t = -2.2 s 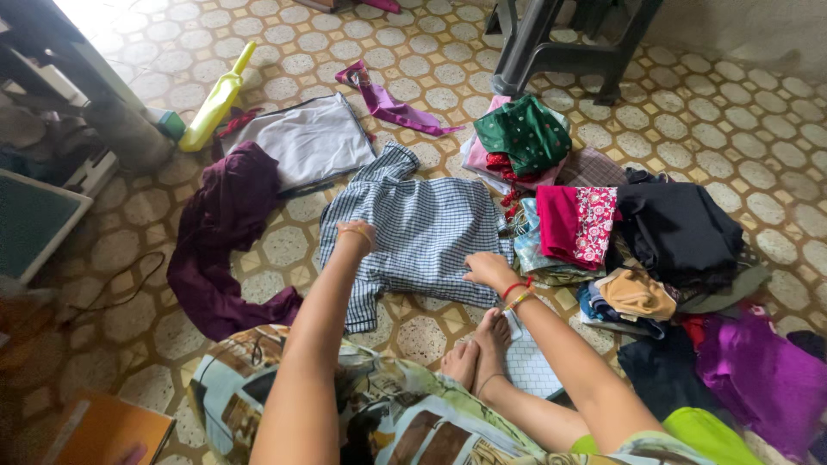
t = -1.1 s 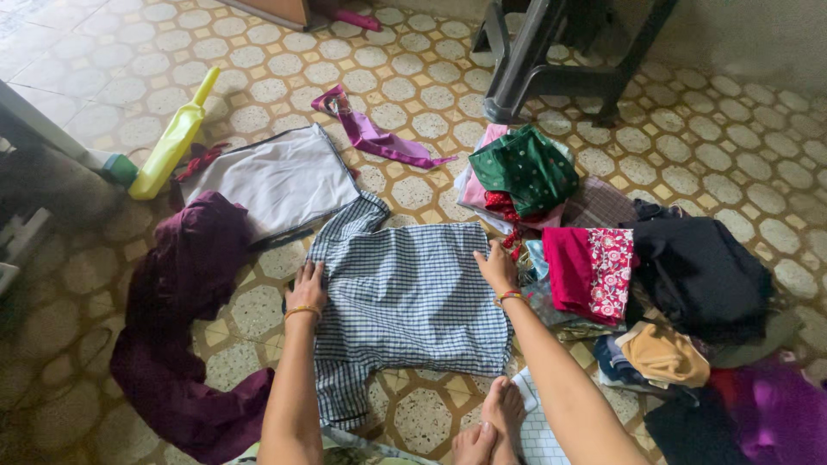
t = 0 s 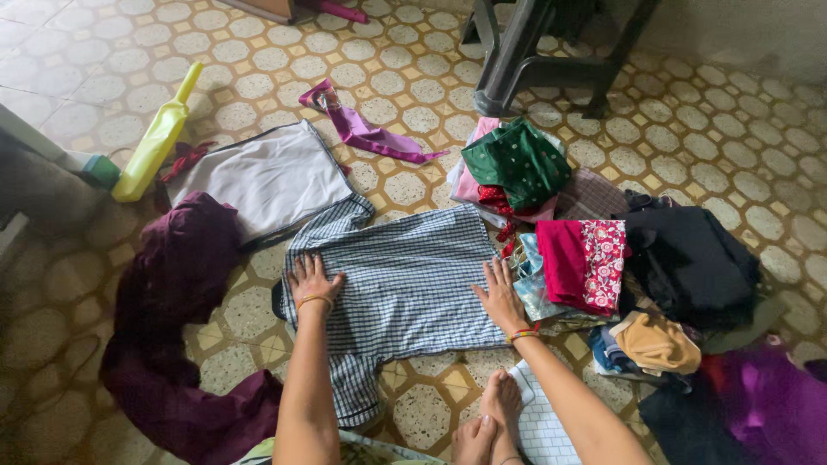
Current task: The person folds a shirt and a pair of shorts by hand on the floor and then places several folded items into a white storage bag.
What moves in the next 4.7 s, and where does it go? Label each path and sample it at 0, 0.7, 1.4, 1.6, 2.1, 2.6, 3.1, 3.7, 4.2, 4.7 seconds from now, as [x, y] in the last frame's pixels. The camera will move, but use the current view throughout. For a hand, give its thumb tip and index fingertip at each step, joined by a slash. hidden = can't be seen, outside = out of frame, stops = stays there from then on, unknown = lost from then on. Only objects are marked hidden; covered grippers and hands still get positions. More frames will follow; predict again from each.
blue and white checked shirt: [392, 287] [392, 287] [392, 287] [392, 287] [392, 287] [417, 307] [410, 303] [403, 275] [405, 273] [406, 280]
left hand: [343, 273]/[314, 253] [338, 229]/[327, 218] [367, 315]/[347, 275] [365, 317]/[348, 274] [385, 352]/[385, 347] [363, 408]/[365, 396] [364, 399]/[356, 384] [325, 264]/[308, 263] [340, 308]/[320, 305] [320, 311]/[312, 305]
right hand: [472, 286]/[486, 261] [456, 284]/[468, 258] [370, 328]/[373, 289] [402, 304]/[408, 271] [477, 328]/[478, 308] [512, 351]/[506, 340] [509, 351]/[502, 332] [489, 266]/[496, 252] [490, 291]/[494, 276] [494, 277]/[502, 271]

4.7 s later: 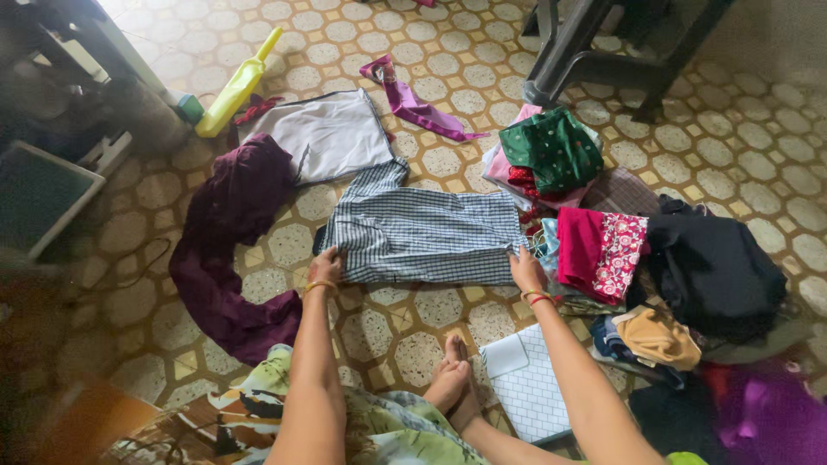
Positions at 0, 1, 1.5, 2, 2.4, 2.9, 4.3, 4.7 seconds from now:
blue and white checked shirt: [424, 236] [422, 248] [421, 249] [415, 252] stops
left hand: [345, 252]/[338, 246] [338, 268]/[326, 270] [341, 269]/[327, 271] [409, 279]/[408, 258] [415, 293]/[402, 264] [369, 277]/[368, 258] [389, 263]/[381, 240] [392, 269]/[377, 244]
right hand: [507, 251]/[516, 249] [511, 257]/[518, 269] [514, 260]/[521, 264] [415, 282]/[418, 255] [474, 277]/[493, 252] [485, 273]/[507, 251] stops

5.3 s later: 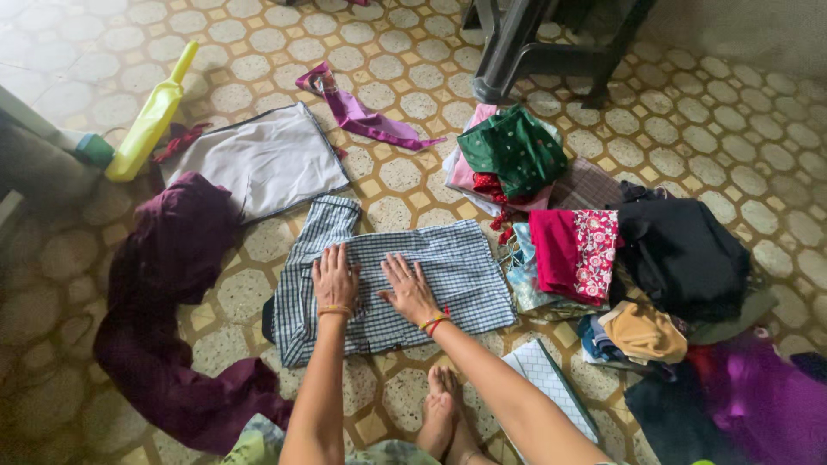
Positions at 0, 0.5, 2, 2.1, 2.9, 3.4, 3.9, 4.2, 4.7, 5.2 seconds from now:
blue and white checked shirt: [390, 287] [385, 277] [406, 312] [407, 311] [401, 304] stops
left hand: [357, 264]/[340, 244] [324, 222]/[320, 226] [342, 326]/[338, 311] [349, 324]/[340, 307] [324, 274]/[317, 269] [327, 295]/[310, 270] [360, 283]/[337, 263] [364, 287]/[338, 264] [327, 280]/[306, 267] [310, 272]/[294, 256]
right hand: [380, 294]/[386, 262] [464, 238]/[479, 221] [484, 280]/[478, 272] [484, 281]/[477, 272] [478, 258]/[481, 252] [489, 264]/[479, 258] [399, 273]/[418, 246] [367, 292]/[376, 259] [447, 279]/[467, 252] [446, 279]/[465, 252]

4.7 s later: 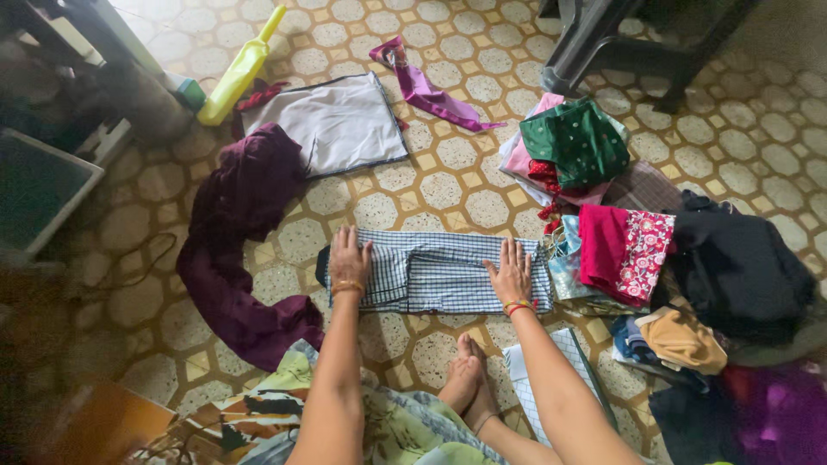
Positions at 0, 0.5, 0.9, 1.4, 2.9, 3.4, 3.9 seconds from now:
left hand: [369, 242]/[351, 227] [353, 233]/[340, 216] [348, 238]/[336, 218] [410, 256]/[391, 232] [376, 255]/[355, 232] stops
right hand: [483, 259]/[506, 236] [482, 258]/[504, 235] [482, 258]/[504, 236] [482, 258]/[504, 235] [404, 286]/[408, 252] [523, 250]/[552, 235] [524, 243]/[540, 247]

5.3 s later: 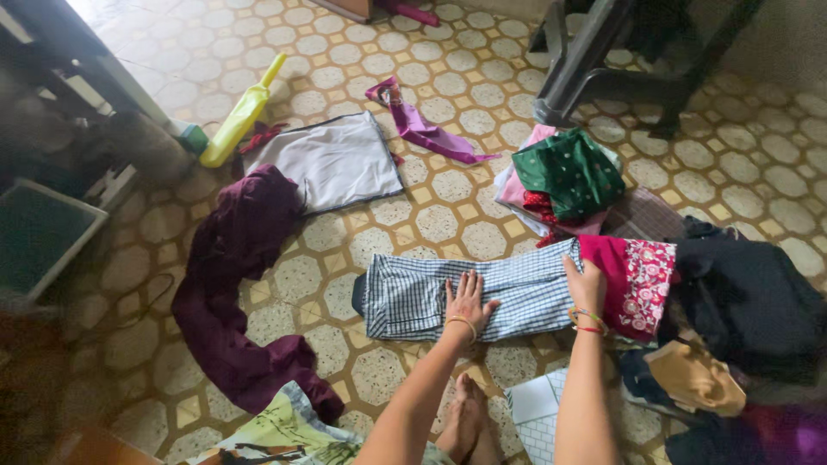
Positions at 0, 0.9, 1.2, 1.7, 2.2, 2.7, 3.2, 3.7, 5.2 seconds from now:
blue and white checked shirt: [468, 294] [420, 299] [423, 300] [417, 301] [417, 301] [417, 301] [417, 301] [417, 301] [392, 276]
left hand: [499, 300]/[479, 272] [385, 261]/[384, 282] [376, 278]/[373, 276] [438, 292]/[418, 269] [395, 274]/[377, 258] [379, 262]/[365, 250] [406, 276]/[399, 259] [412, 280]/[396, 264] [444, 286]/[428, 272]
right hand: [565, 256]/[575, 270] [395, 290]/[399, 283] [452, 281]/[454, 270] [444, 306]/[448, 281] [441, 299]/[457, 275] [440, 304]/[456, 280] [414, 302]/[427, 275] [460, 300]/[480, 278] [469, 307]/[486, 284]

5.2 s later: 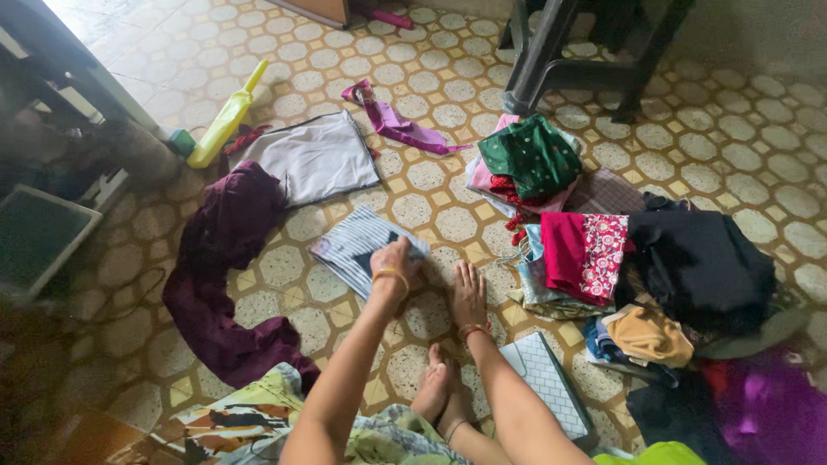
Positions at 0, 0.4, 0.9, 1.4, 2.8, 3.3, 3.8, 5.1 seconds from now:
blue and white checked shirt: [367, 253] [373, 263] [379, 266] [410, 278] stops
left hand: [417, 262]/[402, 249] [379, 258]/[381, 249] [390, 268]/[372, 267] [387, 277]/[386, 275] [431, 296]/[426, 270] [424, 318]/[425, 312] [428, 318]/[428, 316] [415, 284]/[398, 256]

